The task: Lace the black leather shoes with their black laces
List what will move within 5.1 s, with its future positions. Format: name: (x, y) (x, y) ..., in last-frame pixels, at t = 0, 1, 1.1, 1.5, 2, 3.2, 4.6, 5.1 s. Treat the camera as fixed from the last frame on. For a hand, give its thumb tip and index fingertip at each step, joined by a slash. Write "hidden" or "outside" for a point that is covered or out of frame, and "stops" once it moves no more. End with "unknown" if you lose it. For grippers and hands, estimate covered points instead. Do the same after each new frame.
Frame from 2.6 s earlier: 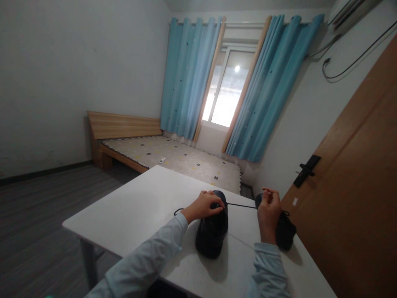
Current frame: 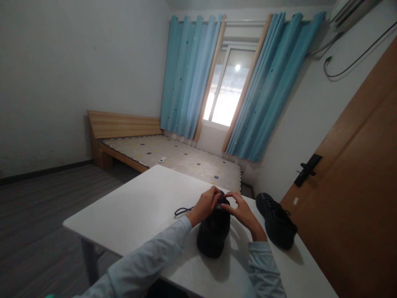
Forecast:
black shoelace: (218, 205) (210, 200) (209, 200) (210, 198) (208, 197) (214, 204) (228, 201) (230, 206)
left hand: (220, 195)/(220, 196) (208, 179)/(207, 184) (207, 178)/(206, 183) (204, 175)/(202, 179) (203, 176)/(201, 179) (217, 204)/(214, 202) (218, 213)/(222, 199) (217, 212)/(221, 199)
right hand: (223, 204)/(224, 197) (221, 213)/(221, 199) (221, 213)/(221, 199) (221, 213)/(221, 199) (221, 213)/(223, 200) (217, 208)/(215, 207) (234, 198)/(236, 204) (242, 197)/(241, 202)

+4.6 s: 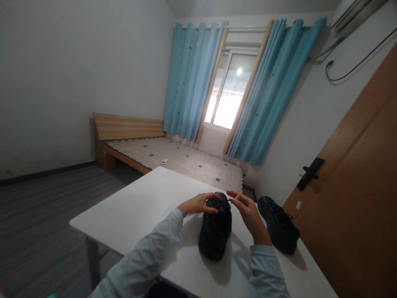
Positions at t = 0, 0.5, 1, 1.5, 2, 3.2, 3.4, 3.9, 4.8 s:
black shoelace: (227, 202) (229, 207) (229, 216) (222, 213) (214, 205) (219, 209) (220, 207) (227, 198) (237, 202)
left hand: (217, 213)/(222, 200) (216, 213)/(220, 200) (217, 213)/(219, 200) (215, 203)/(216, 196) (200, 201)/(197, 200) (219, 195)/(217, 193) (221, 199)/(220, 197) (218, 198)/(221, 198) (224, 210)/(229, 207)
right hand: (233, 199)/(235, 205) (241, 198)/(240, 203) (240, 202)/(239, 208) (230, 212)/(232, 218) (230, 214)/(230, 215) (226, 199)/(226, 192) (221, 201)/(221, 196) (239, 194)/(243, 195) (291, 207)/(294, 212)

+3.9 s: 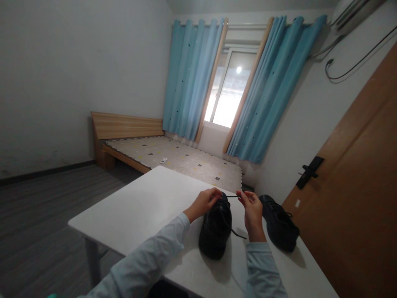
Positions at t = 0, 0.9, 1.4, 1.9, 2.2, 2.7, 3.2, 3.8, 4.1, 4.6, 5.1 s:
black shoelace: (228, 197) (238, 201) (239, 207) (231, 205) stops
left hand: (220, 197)/(222, 196) (225, 208)/(231, 206) (226, 207)/(230, 207) (225, 207)/(229, 206) (221, 198)/(225, 201) (222, 202)/(224, 204) (223, 201)/(223, 204) (222, 205)/(225, 205) (222, 206)/(226, 206) (223, 208)/(224, 206) (223, 205)/(221, 203)
right hand: (241, 192)/(244, 193) (291, 205)/(295, 210) (259, 194)/(258, 195) (236, 203)/(233, 204) (234, 205)/(233, 205) (233, 206)/(229, 206) (231, 205)/(230, 207) (228, 205)/(229, 205) (229, 207)/(230, 205) (227, 205)/(230, 203) (228, 201)/(228, 200)

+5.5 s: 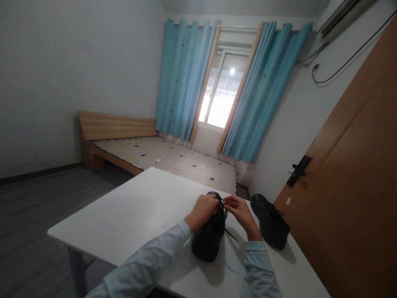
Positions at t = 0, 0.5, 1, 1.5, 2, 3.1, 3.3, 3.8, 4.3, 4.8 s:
black shoelace: (223, 208) (220, 200) (212, 194) (208, 200) (206, 197) (202, 199) (207, 200) (209, 203) stops
left hand: (217, 207)/(216, 207) (212, 190)/(211, 192) (199, 175)/(199, 179) (202, 177)/(200, 180) (193, 172)/(193, 176) (204, 188)/(205, 185) (207, 199)/(209, 197) (208, 204)/(209, 204) (210, 205)/(211, 205) (211, 206)/(211, 201)
right hand: (222, 205)/(223, 202) (219, 216)/(220, 196) (226, 198)/(225, 199) (224, 202)/(225, 195) (229, 204)/(226, 197) (219, 203)/(215, 206) (219, 203)/(214, 206) (218, 203)/(214, 205) (217, 206)/(212, 205) (215, 208)/(211, 207)

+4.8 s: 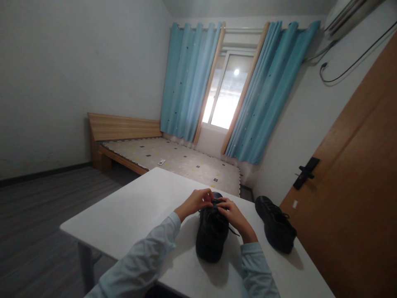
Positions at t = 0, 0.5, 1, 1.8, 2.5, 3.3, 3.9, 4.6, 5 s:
black shoelace: (213, 204) (214, 204) (223, 201) (233, 205) (227, 207) (225, 207) (224, 208) (224, 207) (217, 205)
left hand: (213, 206)/(213, 201) (215, 204)/(213, 201) (217, 216)/(219, 196) (215, 215)/(217, 198) (215, 216)/(216, 199) (221, 208)/(221, 201) (222, 213)/(222, 209) (217, 192)/(215, 194) (217, 193)/(215, 195)
right hand: (217, 208)/(213, 208) (217, 208)/(215, 209) (225, 196)/(224, 200) (267, 194)/(265, 199) (231, 207)/(231, 207) (223, 205)/(223, 203) (221, 206)/(221, 204) (219, 216)/(218, 200) (220, 217)/(218, 201)

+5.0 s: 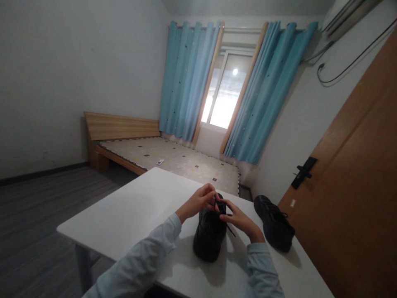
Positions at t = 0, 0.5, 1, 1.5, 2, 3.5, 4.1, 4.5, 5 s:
black shoelace: (216, 204) (215, 213) (215, 211) stops
left hand: (216, 192)/(214, 194) (220, 206)/(217, 207) (216, 194)/(212, 198) (214, 199)/(211, 200) (212, 199)/(211, 200) (216, 202)/(214, 201) (213, 198)/(211, 201) (217, 202)/(215, 200) (215, 203)/(212, 202)
right hand: (219, 217)/(217, 200) (219, 217)/(219, 200) (226, 202)/(223, 200) (221, 201)/(222, 203) (223, 200)/(225, 204) (220, 201)/(224, 207) (223, 200)/(227, 206) (223, 200)/(228, 203) (223, 202)/(230, 202)

